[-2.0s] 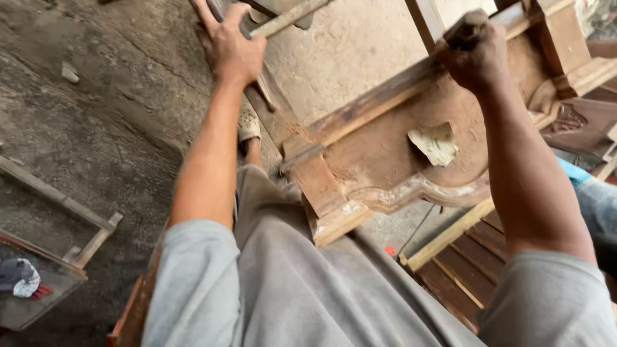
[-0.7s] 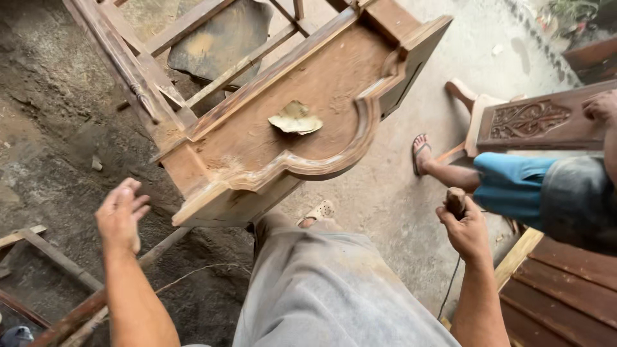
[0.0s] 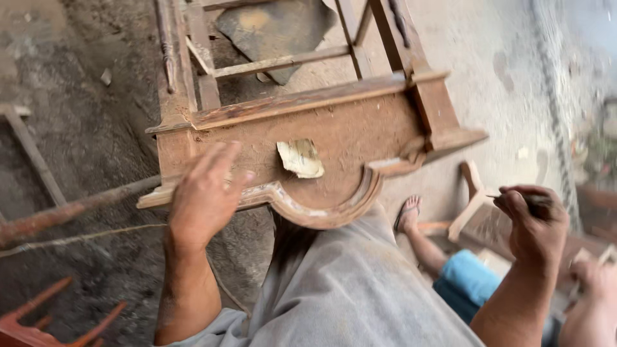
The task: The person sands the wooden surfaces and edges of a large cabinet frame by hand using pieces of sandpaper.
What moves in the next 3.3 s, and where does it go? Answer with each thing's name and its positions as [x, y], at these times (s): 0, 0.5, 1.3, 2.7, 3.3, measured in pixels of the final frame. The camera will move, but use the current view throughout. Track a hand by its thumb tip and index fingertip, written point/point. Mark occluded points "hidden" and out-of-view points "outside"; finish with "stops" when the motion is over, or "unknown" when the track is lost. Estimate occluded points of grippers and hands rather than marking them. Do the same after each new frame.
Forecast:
wooden-handled scraper tool: [530, 201] [553, 71] [327, 53] [357, 48] [325, 49]
left hand: [251, 172]/[234, 141] [299, 173]/[266, 165] [268, 182]/[238, 191] [263, 182]/[259, 200] unknown
right hand: [509, 194]/[513, 190] [529, 75]/[528, 76] [318, 69]/[319, 69] [355, 67]/[354, 68] [322, 69]/[326, 65]

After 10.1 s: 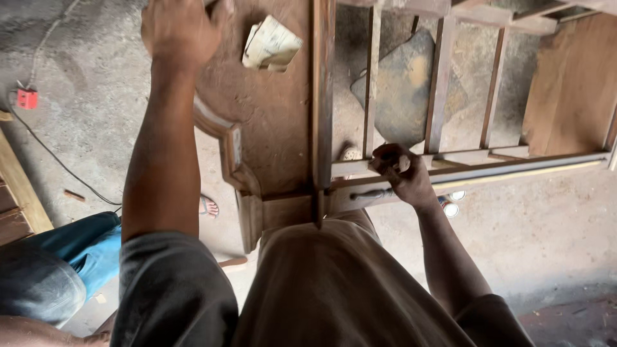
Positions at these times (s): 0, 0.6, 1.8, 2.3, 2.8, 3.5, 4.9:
wooden-handled scraper tool: [393, 162] [411, 127] outside outside outside outside [367, 6]
left hand: [218, 16]/[190, 26] [221, 6]/outside [225, 16]/[187, 2] [226, 12]/[189, 4] [224, 18]/[192, 11] [221, 10]/[186, 7] [228, 22]/[187, 2]
right hand: [381, 160]/[380, 150] [390, 129]/[391, 122] outside outside outside outside [337, 27]/[333, 20]

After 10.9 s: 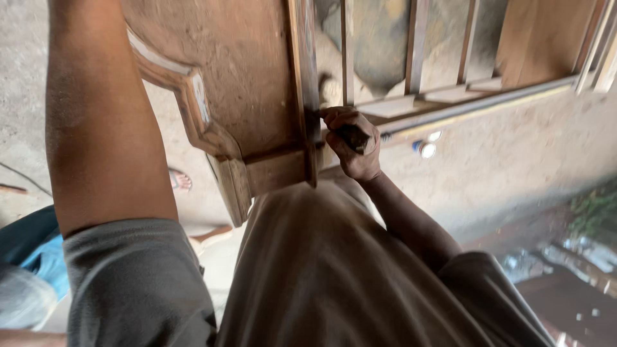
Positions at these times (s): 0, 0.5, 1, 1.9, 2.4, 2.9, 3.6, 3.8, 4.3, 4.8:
wooden-handled scraper tool: [353, 136] [387, 81] outside outside outside outside outside outside outside outside
right hand: [328, 144]/[333, 135] [364, 84]/[369, 73] outside outside outside outside outside outside outside outside

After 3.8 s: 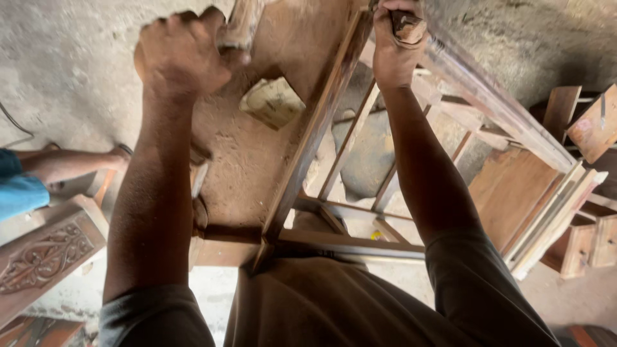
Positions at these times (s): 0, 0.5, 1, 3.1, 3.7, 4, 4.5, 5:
wooden-handled scraper tool: [404, 24] [403, 29] [374, 81] [329, 203] [286, 276] [308, 227] [289, 278] [296, 263]
left hand: [246, 56]/[206, 29] [244, 50]/outside [241, 48]/outside [176, 55]/[161, 42] [167, 57]/[154, 46] [167, 53]/[155, 43] [165, 47]/[155, 39] [155, 53]/[145, 47]
right hand: [379, 14]/[382, 14] [379, 22]/[379, 22] [361, 56]/[360, 57] [308, 196]/[309, 189] [275, 265]/[277, 257] [287, 233]/[288, 224] [276, 264]/[280, 257] [280, 259]/[281, 248]

